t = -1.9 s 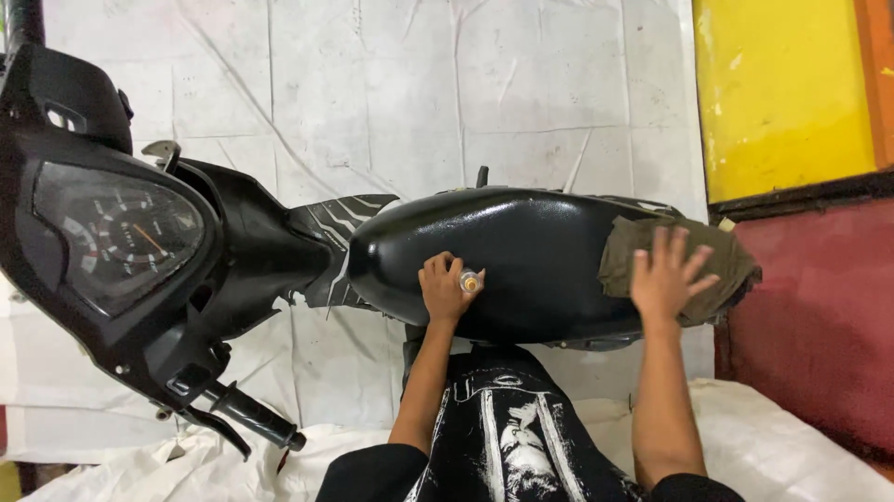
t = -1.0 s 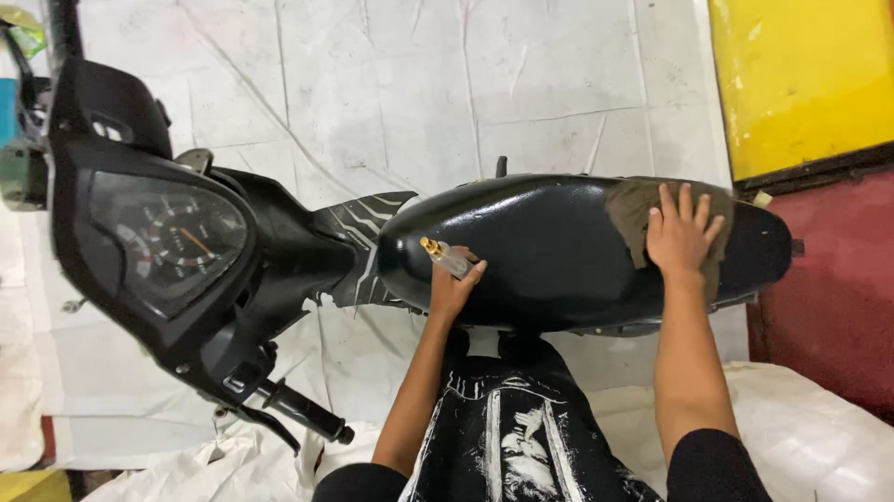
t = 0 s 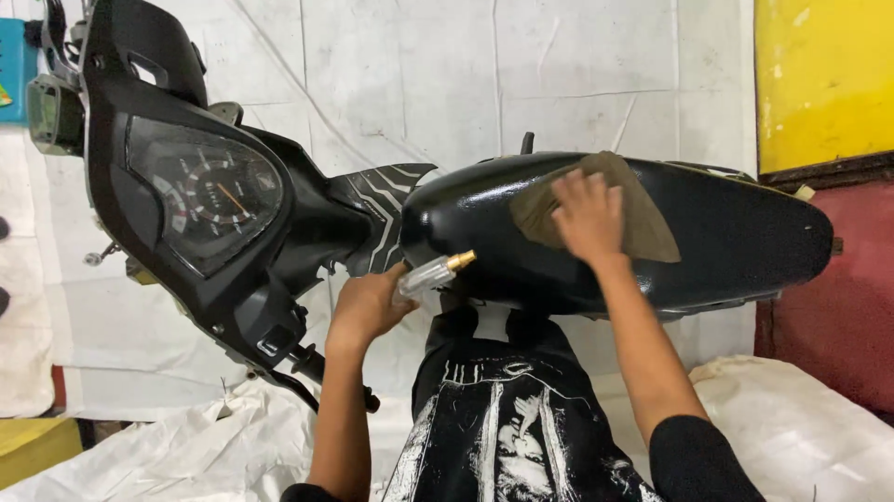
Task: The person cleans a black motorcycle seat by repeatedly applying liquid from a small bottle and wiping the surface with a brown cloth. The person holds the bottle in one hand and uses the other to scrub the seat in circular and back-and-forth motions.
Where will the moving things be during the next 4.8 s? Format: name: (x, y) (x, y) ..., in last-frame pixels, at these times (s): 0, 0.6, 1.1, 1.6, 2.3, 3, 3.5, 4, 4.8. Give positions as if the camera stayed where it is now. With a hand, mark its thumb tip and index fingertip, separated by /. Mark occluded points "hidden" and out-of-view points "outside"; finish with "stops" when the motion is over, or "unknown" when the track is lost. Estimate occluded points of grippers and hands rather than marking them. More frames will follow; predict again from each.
brown cloth: (598, 209) (542, 192) (483, 207) (484, 194) (681, 245) (731, 282) (762, 291) (754, 282) (745, 275)
small clear bottle with gold nozzle: (433, 275) (398, 251) (385, 252) (391, 256) (440, 281) (516, 238) (519, 244) stops
left hand: (411, 307)/(406, 271) (380, 279)/(373, 253) (362, 279)/(357, 265) (369, 285)/(362, 265) (445, 302)/(435, 271) (544, 253)/(524, 228) (541, 259)/(529, 238) stops
right hand: (553, 217)/(551, 192) (519, 189)/(525, 165) (455, 202)/(450, 180) (475, 191)/(480, 176) (630, 256)/(648, 227) (667, 278)/(678, 254) (696, 281)/(699, 254) (674, 268)/(678, 242) (719, 265)/(730, 236)

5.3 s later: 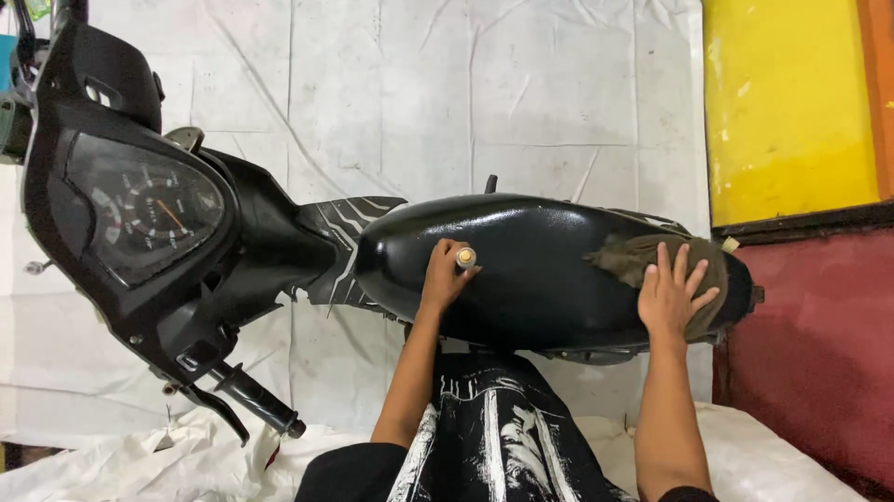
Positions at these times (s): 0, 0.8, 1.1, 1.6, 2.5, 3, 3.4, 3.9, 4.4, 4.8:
brown cloth: (662, 276) (617, 276) (660, 281) (656, 288) (651, 283) (636, 290) (634, 279) (637, 287) (633, 285) (629, 282)
right hand: (646, 273)/(653, 245) (585, 284)/(581, 260) (594, 279)/(598, 250) (598, 285)/(596, 256) (590, 279)/(604, 252) (568, 283)/(580, 257) (598, 270)/(616, 246) (594, 276)/(611, 251) (600, 271)/(619, 251) (611, 268)/(636, 246)

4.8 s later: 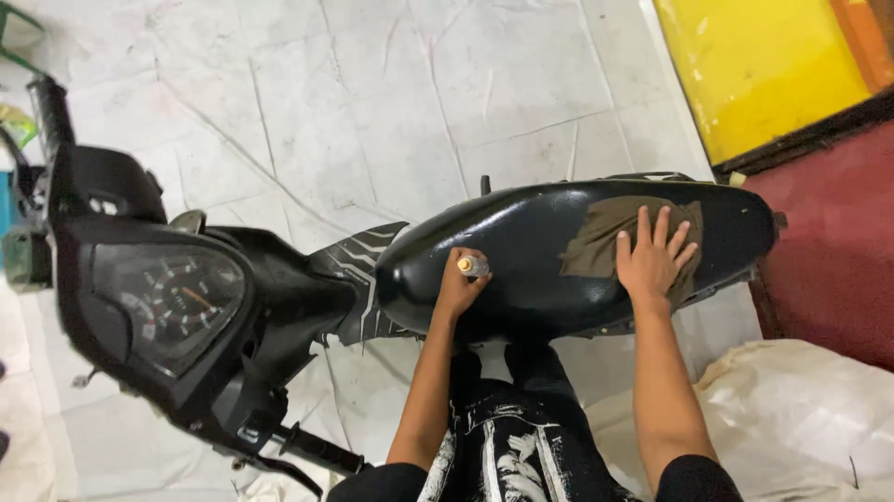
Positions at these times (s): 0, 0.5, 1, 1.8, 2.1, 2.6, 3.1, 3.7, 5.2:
brown cloth: (634, 245) (633, 229) (612, 230) (528, 223) (528, 209) (473, 214) (424, 229) (596, 193) (633, 254)
small clear bottle with gold nozzle: (472, 265) (472, 261) (468, 276) (426, 298) (410, 342) (395, 354) (394, 367) (412, 347) (468, 344)
left hand: (493, 275)/(481, 257) (493, 273)/(477, 256) (481, 274)/(473, 261) (463, 300)/(450, 288) (437, 332)/(426, 334) (422, 346)/(412, 350) (402, 354)/(406, 359) (387, 337)/(412, 328) (425, 298)/(458, 313)
right hand: (613, 237)/(632, 208) (614, 229)/(630, 201) (592, 229)/(600, 198) (469, 271)/(456, 247) (488, 210)/(489, 185) (431, 218)/(436, 200) (400, 243)/(400, 222) (543, 218)/(554, 187) (613, 259)/(614, 229)

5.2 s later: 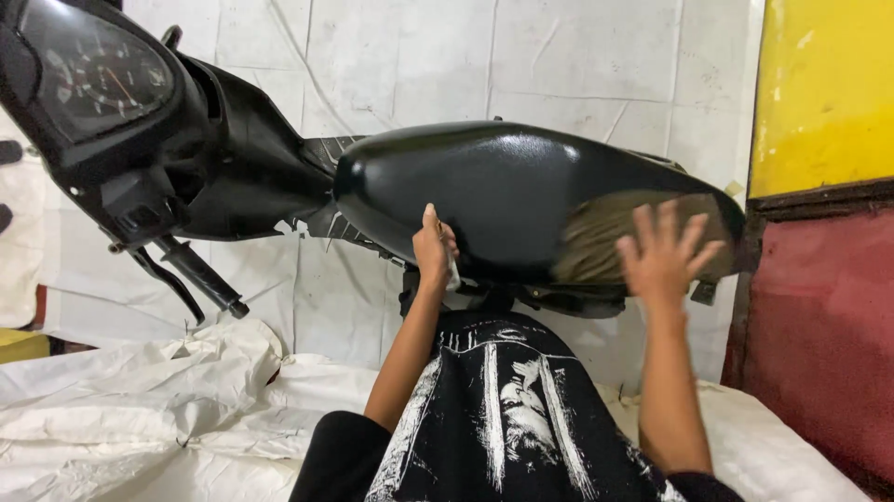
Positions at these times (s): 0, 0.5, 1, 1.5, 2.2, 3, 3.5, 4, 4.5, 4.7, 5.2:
brown cloth: (643, 240) (625, 237) (609, 216) (614, 214) (589, 200) (532, 201) (530, 201) (533, 204) (524, 200) (534, 204) (528, 198)
small clear bottle with gold nozzle: (450, 268) (442, 244) (434, 219) (423, 189) (433, 178) (426, 177) (428, 180) (429, 185) (428, 180) (428, 179) (422, 169)
left hand: (426, 208)/(452, 236) (439, 229)/(449, 262) (465, 218)/(446, 215) (451, 194)/(439, 178) (451, 198)/(443, 180) (445, 195)/(438, 178) (446, 196)/(437, 178) (444, 199)/(436, 181) (445, 197)/(437, 178) (446, 195)/(438, 177) (446, 185)/(439, 172)
right hand: (621, 239)/(634, 209) (585, 245)/(587, 216) (540, 242)/(534, 215) (552, 224)/(550, 205) (564, 199)/(579, 172) (458, 222)/(458, 194) (464, 220)/(463, 191) (473, 214)/(475, 187) (475, 216)/(474, 188) (475, 201)/(482, 172) (481, 203)/(491, 172)

